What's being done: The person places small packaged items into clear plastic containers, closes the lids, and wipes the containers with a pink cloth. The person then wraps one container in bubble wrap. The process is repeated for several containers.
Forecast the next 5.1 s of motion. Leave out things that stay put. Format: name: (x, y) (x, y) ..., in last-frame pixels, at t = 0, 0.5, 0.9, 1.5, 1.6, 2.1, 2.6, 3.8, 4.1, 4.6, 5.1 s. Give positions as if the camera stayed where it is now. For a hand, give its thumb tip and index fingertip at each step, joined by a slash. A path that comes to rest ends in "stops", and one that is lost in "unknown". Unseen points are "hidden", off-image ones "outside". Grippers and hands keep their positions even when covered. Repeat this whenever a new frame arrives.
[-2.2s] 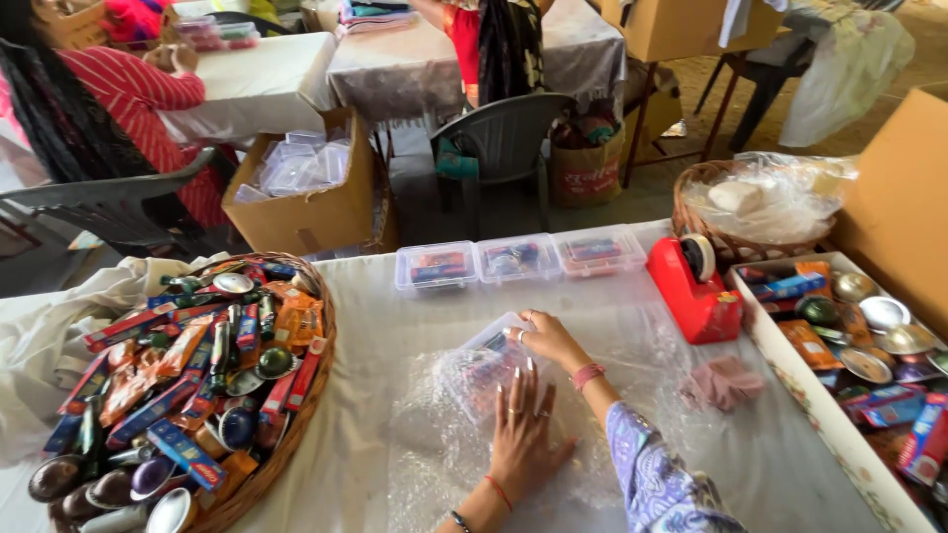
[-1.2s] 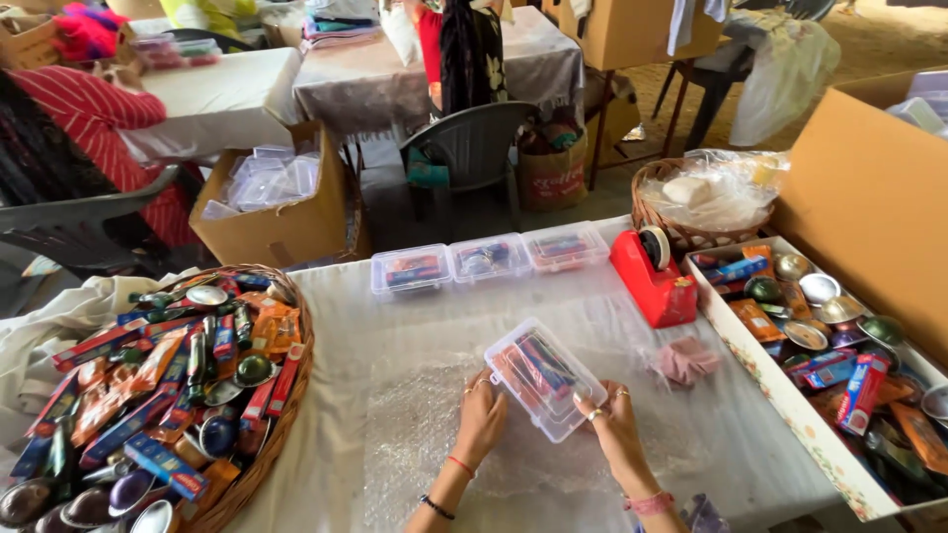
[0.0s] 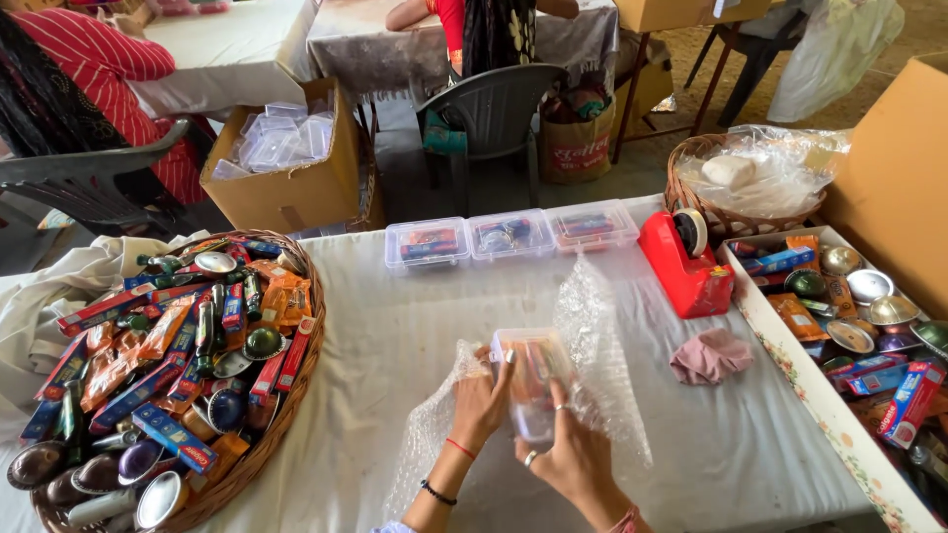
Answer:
clear plastic container of packaged items: (533, 382) (563, 385) (567, 369) (573, 338) (576, 349) (585, 377) (569, 366) (541, 358) (540, 349) (541, 346) (527, 352)
bubble wrap sheet: (526, 392) (525, 400) (520, 388) (523, 404) (531, 403) (579, 374) (579, 374) (579, 374) (554, 372) (542, 385) (539, 392)
left hand: (509, 361)/(493, 373) (525, 383)/(492, 344) (521, 380)/(485, 344) (577, 438)/(548, 381) (584, 445)/(550, 392) (528, 332)/(518, 323) (529, 325)/(535, 326) (478, 349)/(461, 336) (486, 373)/(472, 373) (472, 394)/(470, 369) (467, 401)/(464, 371)
right hand: (523, 438)/(559, 374) (563, 437)/(591, 379) (575, 424)/(585, 363) (592, 378)/(595, 328) (598, 393)/(600, 342) (646, 394)/(667, 360) (597, 340)/(610, 316) (545, 380)/(546, 333) (558, 387)/(547, 324) (558, 382)/(546, 328) (546, 388)/(532, 334)

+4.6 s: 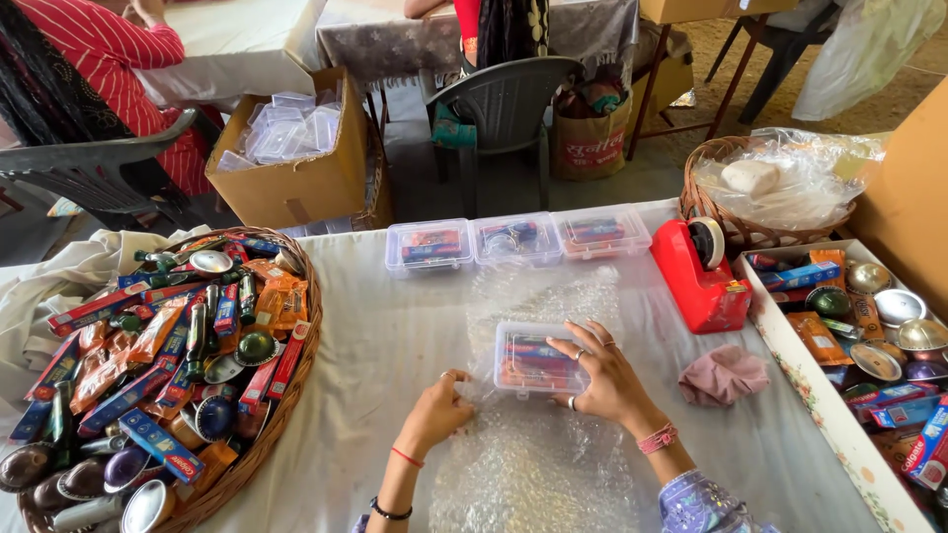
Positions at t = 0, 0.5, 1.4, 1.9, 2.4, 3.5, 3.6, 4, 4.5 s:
bubble wrap sheet: (539, 415) (538, 414) (547, 374) (540, 379) (537, 394) (544, 426) stops
left hand: (470, 408)/(468, 381) (464, 414)/(462, 382) (530, 416)/(525, 370) (527, 415)/(522, 367) (504, 389)/(504, 360) (517, 406)/(518, 393) (518, 406)/(519, 395) (525, 409)/(520, 395) (522, 404)/(522, 379)
right hand: (560, 397)/(549, 341) (548, 403)/(533, 347) (540, 287)/(553, 243) (541, 299)/(535, 275) (527, 368)/(529, 361) (567, 414)/(564, 392) stops

